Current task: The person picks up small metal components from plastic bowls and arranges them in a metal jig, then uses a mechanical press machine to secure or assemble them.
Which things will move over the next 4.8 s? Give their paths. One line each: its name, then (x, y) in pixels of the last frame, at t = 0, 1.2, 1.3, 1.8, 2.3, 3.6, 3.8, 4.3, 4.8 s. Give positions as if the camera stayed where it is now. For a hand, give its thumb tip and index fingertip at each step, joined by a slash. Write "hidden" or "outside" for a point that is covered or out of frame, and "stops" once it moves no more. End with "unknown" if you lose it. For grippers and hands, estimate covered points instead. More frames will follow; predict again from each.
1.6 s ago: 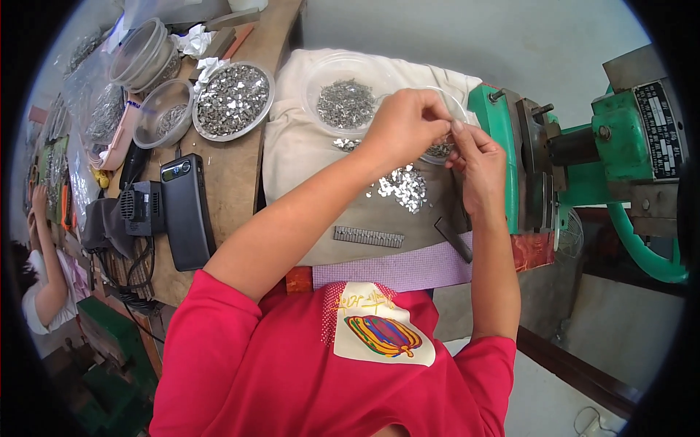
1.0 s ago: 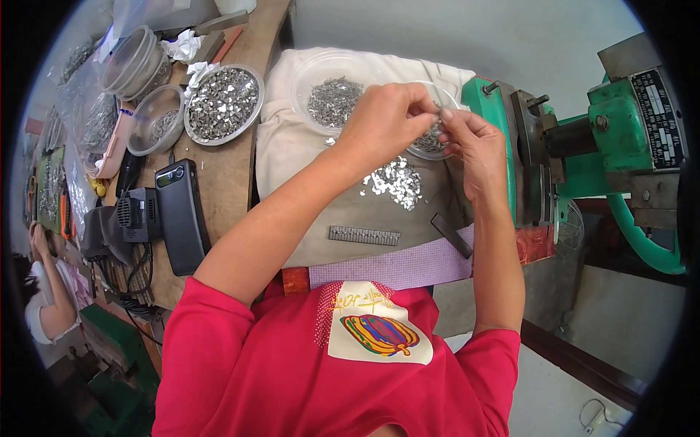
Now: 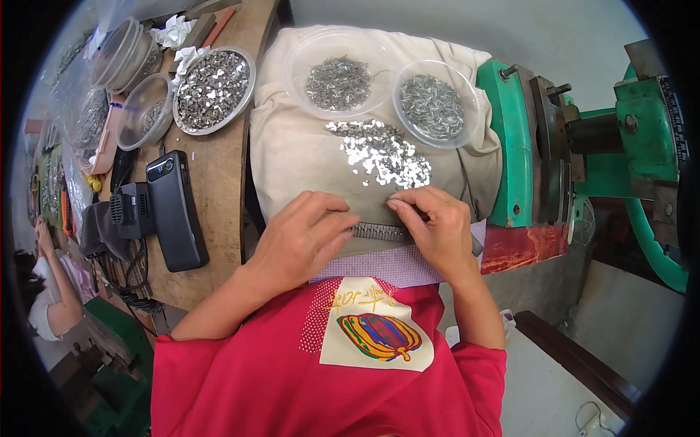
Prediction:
left hand: (339, 237)/(354, 216) (335, 241)/(334, 224) (337, 239)/(337, 226) (346, 239)/(343, 224) (337, 243)/(335, 223) (323, 212)/(322, 204) (340, 230)/(336, 222) (336, 243)/(332, 223) (329, 241)/(316, 220)
right hand: (394, 207)/(398, 202) (379, 214)/(384, 207) (377, 215)/(382, 207) (379, 214)/(381, 208) (378, 211)/(384, 207) (376, 208)/(383, 205) (374, 210)/(381, 206) (357, 215)/(362, 211) (343, 221)/(351, 215)

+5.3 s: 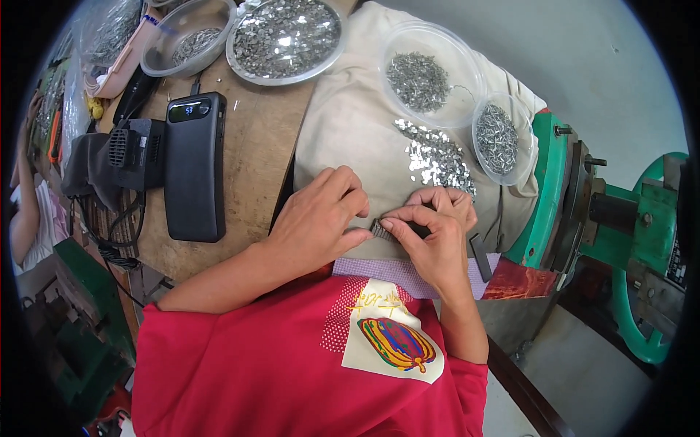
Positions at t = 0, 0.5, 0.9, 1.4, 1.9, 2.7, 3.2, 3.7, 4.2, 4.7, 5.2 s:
right hand: (384, 227)/(391, 218) (388, 229)/(396, 219) (394, 232)/(403, 223) (402, 236)/(411, 227) (406, 237)/(413, 230) (420, 231)/(422, 221) (430, 225)/(434, 221) (426, 240)/(429, 235) (444, 234)/(450, 224) (440, 228)/(442, 225) (425, 244)/(427, 236)

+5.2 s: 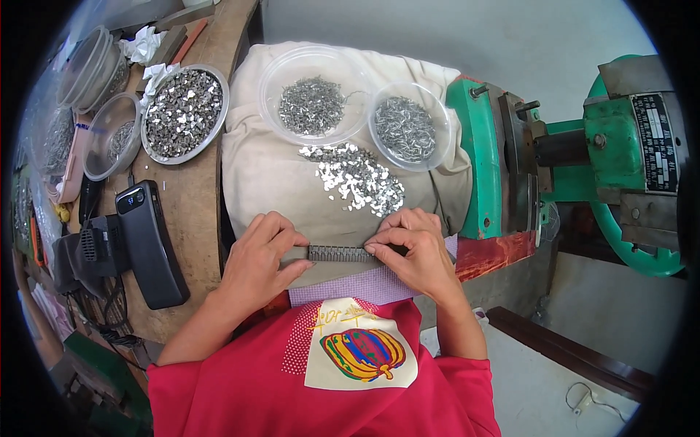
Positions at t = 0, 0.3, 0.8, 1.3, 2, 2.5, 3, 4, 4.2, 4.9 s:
left hand: (304, 268)/(299, 245) (304, 268)/(300, 245) (305, 268)/(301, 245) (302, 270)/(297, 244) (376, 155)/(374, 132) (427, 128)/(427, 109) (419, 120)/(415, 117) (323, 184)/(332, 169) (282, 217)/(288, 207) (291, 235)/(291, 229)
right hand: (372, 251)/(372, 244) (374, 259)/(376, 250) (371, 259)/(370, 253) (403, 136)/(404, 123) (403, 126)/(404, 123) (434, 114)/(426, 112) (429, 117)/(418, 113) (409, 174)/(409, 167) (382, 228)/(386, 225) unknown

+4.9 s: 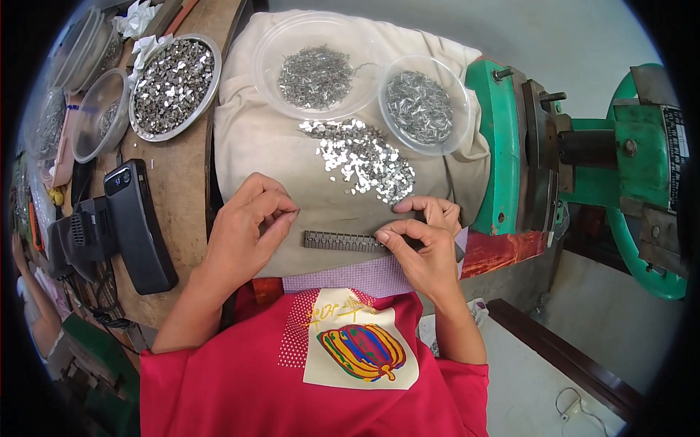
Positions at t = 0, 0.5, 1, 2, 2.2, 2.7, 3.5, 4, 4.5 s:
left hand: (288, 217)/(288, 211) (290, 216)/(287, 211) (289, 218)/(290, 212) (290, 223)/(291, 216) (293, 222)/(291, 216) (293, 223)/(290, 218) (297, 230)/(294, 218) (297, 248)/(297, 227) (290, 259)/(296, 235)

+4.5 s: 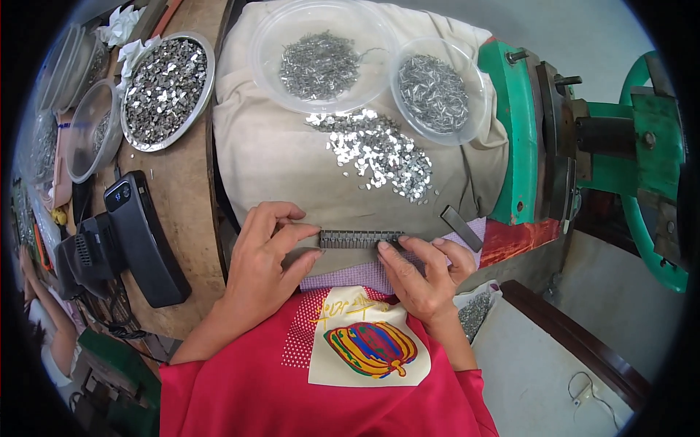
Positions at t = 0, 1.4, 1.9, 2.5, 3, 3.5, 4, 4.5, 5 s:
left hand: (305, 259)/(310, 234) (315, 253)/(312, 242) (313, 251)/(311, 240) (311, 250)/(310, 235) (315, 249)/(313, 231) (312, 252)/(311, 231) (315, 228)/(311, 214) (334, 180)/(337, 170) (333, 184)/(331, 177)
right hand: (388, 262)/(385, 251) (455, 240)/(462, 231) (456, 239)/(471, 225) (429, 250)/(437, 241) (402, 246)/(403, 242) (413, 216)/(414, 207) (412, 213)/(416, 204) (410, 241)/(414, 235) (402, 245)/(405, 240)

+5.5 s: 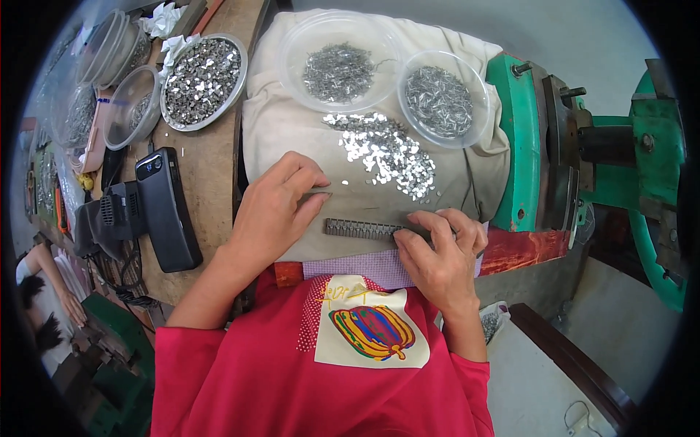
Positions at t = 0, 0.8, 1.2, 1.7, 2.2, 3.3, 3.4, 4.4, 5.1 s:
slotted metal jig: (362, 229) (362, 229) (362, 229) (362, 229) (362, 229) (366, 222) (367, 222) (345, 228) (539, 192)
flat dark metal bar: hidden (461, 232) (459, 232) (459, 232) (455, 237) (366, 233) (367, 233) (363, 237) (564, 241)
left hand: (321, 199)/(318, 186) (325, 234)/(333, 221) (352, 254)/(382, 241) (347, 250)/(379, 235) (303, 230)/(302, 217) (330, 234)/(314, 231) (329, 234)/(314, 231) (320, 241)/(324, 224) (558, 190)/(564, 189)
right hand: (407, 245)/(403, 239) (454, 247)/(465, 236) (453, 247)/(468, 229) (453, 247)/(471, 228) (459, 252)/(470, 237) (389, 247)/(394, 227) (394, 246)/(401, 225) (394, 248)/(405, 236) (546, 251)/(564, 249)

